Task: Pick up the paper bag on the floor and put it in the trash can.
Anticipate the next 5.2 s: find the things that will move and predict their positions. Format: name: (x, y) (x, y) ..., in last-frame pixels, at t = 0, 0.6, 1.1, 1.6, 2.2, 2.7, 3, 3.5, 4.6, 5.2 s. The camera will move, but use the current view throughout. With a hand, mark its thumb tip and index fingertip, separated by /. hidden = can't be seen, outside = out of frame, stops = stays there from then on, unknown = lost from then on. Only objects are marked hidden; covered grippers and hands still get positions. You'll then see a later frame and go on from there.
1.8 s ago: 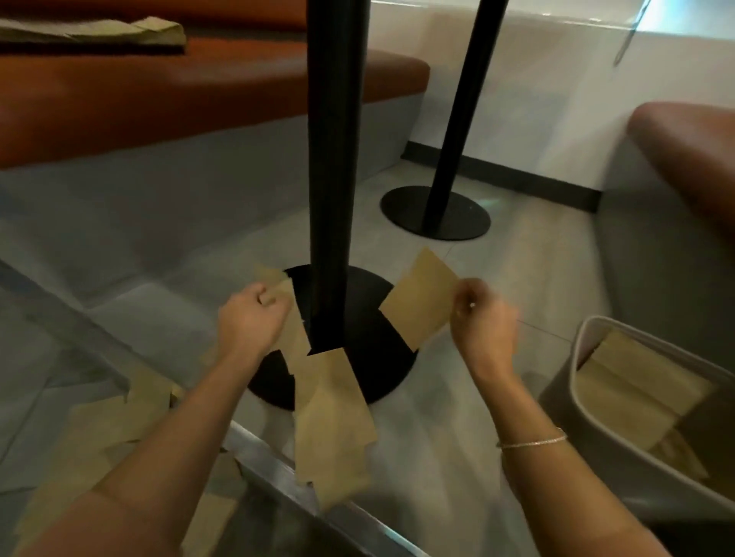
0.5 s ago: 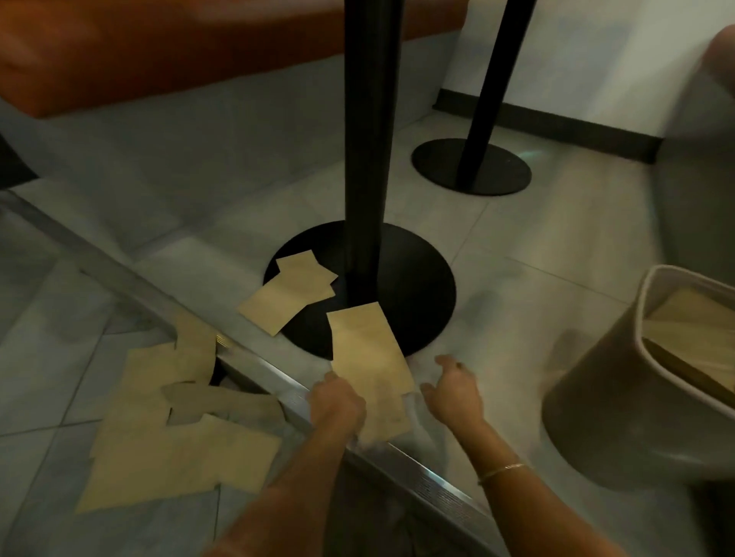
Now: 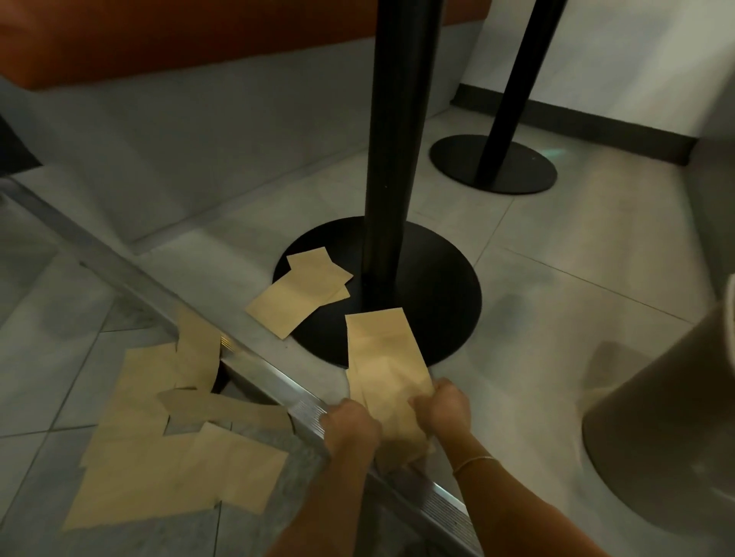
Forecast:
brown paper bag: (387, 358) (421, 352) outside outside outside hidden hidden hidden hidden hidden
brown paper bag: (358, 390) (372, 364) (593, 184) hidden hidden hidden hidden hidden hidden hidden
brown paper bag: (295, 299) (295, 299) (295, 299) (295, 299) (295, 299) (295, 299) (292, 293) (240, 274) outside outside
brown paper bag: (310, 260) (310, 260) (310, 260) (310, 260) (310, 260) (310, 260) (310, 260) (318, 282) outside outside
left hand: (371, 414)/(348, 403) (363, 391)/(356, 393) (568, 121)/(571, 105) unknown
right hand: (409, 395)/(428, 391) (444, 379)/(448, 379) outside outside (526, 332)/(524, 295) (351, 344)/(350, 321) (332, 322)/(338, 300) (286, 323)/(312, 280) outside outside

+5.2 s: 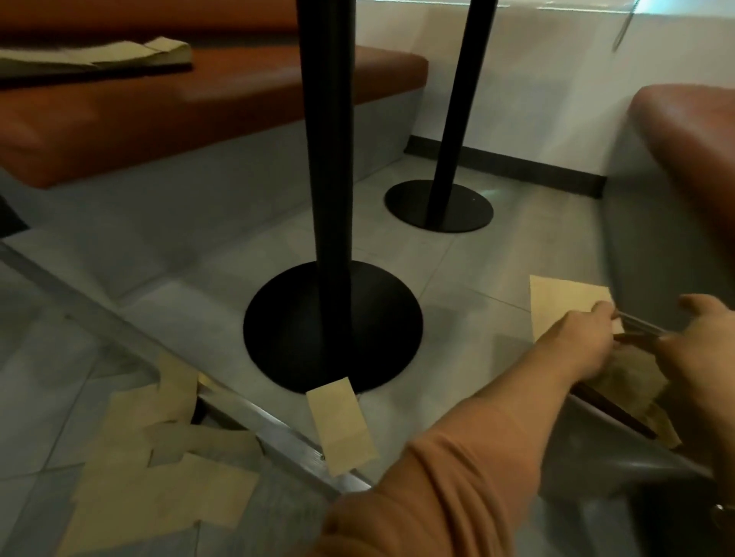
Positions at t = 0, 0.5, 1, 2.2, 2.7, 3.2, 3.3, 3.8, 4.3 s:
brown paper bag: (341, 425) (341, 425) (341, 425) (349, 405) (621, 220) (667, 372) (644, 377) hidden hidden
brown paper bag: (596, 301) (668, 356) (576, 362) hidden hidden hidden hidden hidden hidden
brown paper bag: (204, 442) (204, 442) (204, 442) (244, 412) (419, 208) (638, 289) (611, 304) hidden hidden
brown paper bag: (129, 508) (129, 508) (129, 508) (129, 508) (129, 508) (129, 508) (129, 508) (129, 508) (107, 510)
right hand: (639, 355)/(678, 310) (734, 291)/(725, 266) (575, 302)/(580, 278) (371, 419)/(371, 417) (657, 224)/(665, 200) (694, 343)/(703, 330) (663, 361)/(674, 344) (518, 297)/(525, 261) (253, 470)/(255, 454)

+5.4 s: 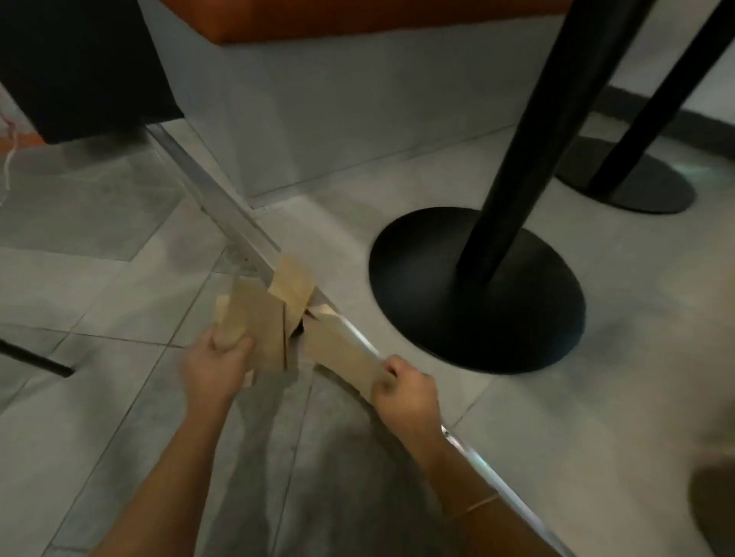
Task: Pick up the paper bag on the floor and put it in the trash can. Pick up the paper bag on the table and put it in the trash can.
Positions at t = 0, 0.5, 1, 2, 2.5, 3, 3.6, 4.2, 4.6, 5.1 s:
brown paper bag: (345, 354) outside outside hidden hidden hidden hidden hidden hidden hidden
brown paper bag: (253, 324) outside outside hidden hidden hidden hidden hidden hidden hidden
brown paper bag: (235, 337) (235, 337) (235, 337) (235, 337) (212, 347) (307, 366) outside outside hidden hidden
brown paper bag: (292, 289) (292, 289) (292, 289) (292, 289) (273, 317) (412, 337) hidden hidden hidden hidden
left hand: (254, 333)/(240, 332) outside outside (220, 371)/(200, 377) (217, 386)/(192, 396) (287, 372)/(289, 363) outside outside unknown
right hand: (378, 376)/(373, 371) outside outside (304, 287)/(316, 270) (301, 296)/(301, 287) (446, 311)/(426, 295) unknown

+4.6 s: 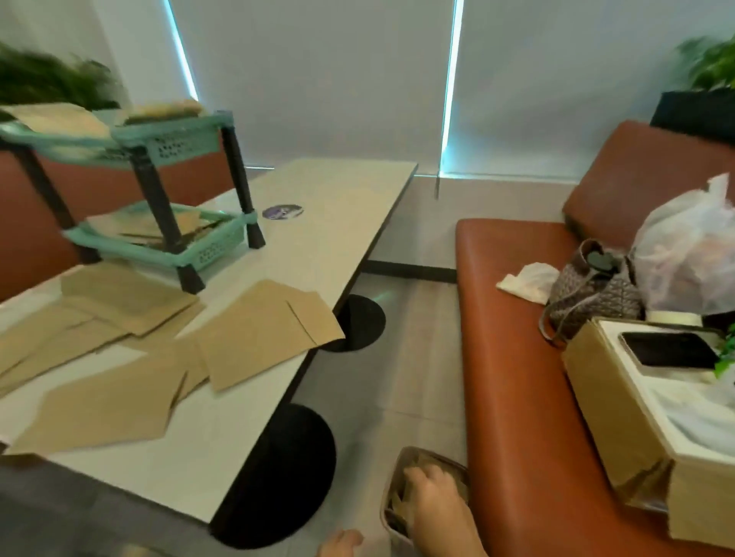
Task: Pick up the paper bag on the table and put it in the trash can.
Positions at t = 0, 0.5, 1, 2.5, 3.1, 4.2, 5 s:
brown paper bag: (316, 316) (316, 316) (310, 315) (442, 381) (415, 440) hidden hidden
brown paper bag: (253, 333) (253, 333) (262, 336) (371, 249) (407, 441) hidden hidden
brown paper bag: hidden hidden hidden (258, 305) (258, 305) (253, 315) (236, 276)
left hand: outside/(398, 543) (226, 467)/(226, 457) (215, 309)/(223, 303) (357, 221)/(361, 220) (388, 386)/(401, 390) (290, 299)/(259, 281) (264, 249)/(260, 247)
right hand: (406, 491)/(399, 458) (325, 386)/(329, 358) (302, 318)/(336, 310) (468, 398)/(460, 377) (423, 414)/(447, 377) (347, 287)/(355, 275) (292, 301)/(311, 283)

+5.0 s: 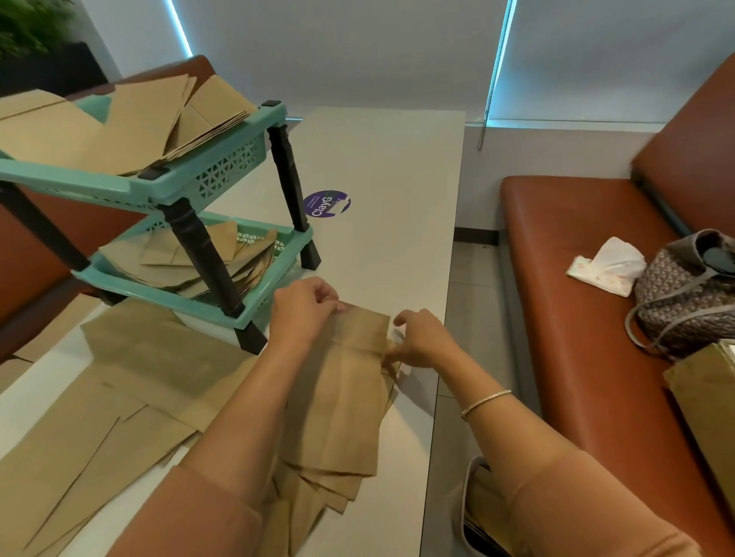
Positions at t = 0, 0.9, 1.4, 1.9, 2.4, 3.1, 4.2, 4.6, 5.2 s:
brown paper bag: (342, 390) (392, 287) (569, 431) (538, 450) (537, 495) (517, 534) hidden hidden hidden
brown paper bag: (388, 373) (478, 289) (561, 513) (536, 507) hidden hidden hidden hidden hidden
brown paper bag: hidden (330, 415) (330, 415) (330, 415) (330, 415) (330, 415) (337, 403) (527, 395) (532, 506)
brown paper bag: hidden hidden hidden hidden hidden hidden (270, 484) (424, 366) (495, 402)
left hand: (343, 301)/(337, 299) (327, 202)/(330, 190) (519, 360)/(529, 361) (508, 425)/(515, 430) (509, 442)/(505, 427) (400, 361)/(386, 339) (249, 535)/(255, 486) (407, 396)/(389, 357) (498, 400)/(505, 403)
right hand: (380, 363)/(394, 325) (531, 272)/(527, 272) (581, 495)/(567, 478) (542, 468)/(571, 430) (560, 501)/(543, 477) (463, 369)/(466, 344) (383, 368)/(391, 371) (606, 424)/(591, 411) (570, 511)/(549, 491)

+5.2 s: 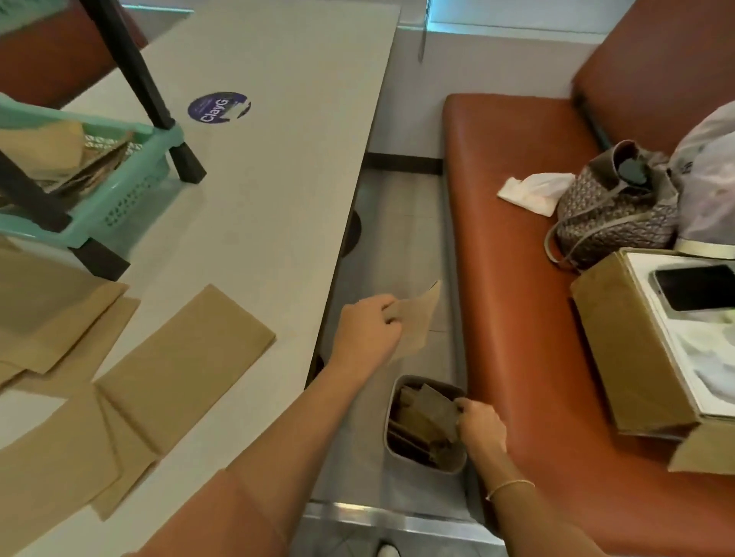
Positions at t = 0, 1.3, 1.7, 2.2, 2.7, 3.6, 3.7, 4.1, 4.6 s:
brown paper bag: (413, 322) (419, 420) (419, 420) hidden hidden hidden hidden hidden hidden
brown paper bag: (187, 368) (187, 368) (187, 368) (175, 380) (236, 338) (458, 397) (451, 403) (435, 407) (444, 400)
brown paper bag: (48, 471) (48, 471) (48, 471) (91, 444) (135, 480) (426, 343) (416, 360) (406, 394) (414, 404)
left hand: (392, 311)/(401, 314) (408, 369)/(401, 346) (304, 349)/(306, 318) (76, 501)/(68, 401) (82, 479)/(84, 417) (410, 321)/(410, 328) (402, 344)/(406, 350) (393, 384)/(390, 384) (437, 413)/(418, 414)
right hand: (469, 411)/(454, 397) (444, 399)/(436, 387) (335, 303)/(342, 283) (210, 368)/(263, 319) (316, 316)/(317, 320) (484, 413)/(467, 393) (478, 412)/(461, 392) (455, 410)/(449, 397) (462, 384)/(453, 375)

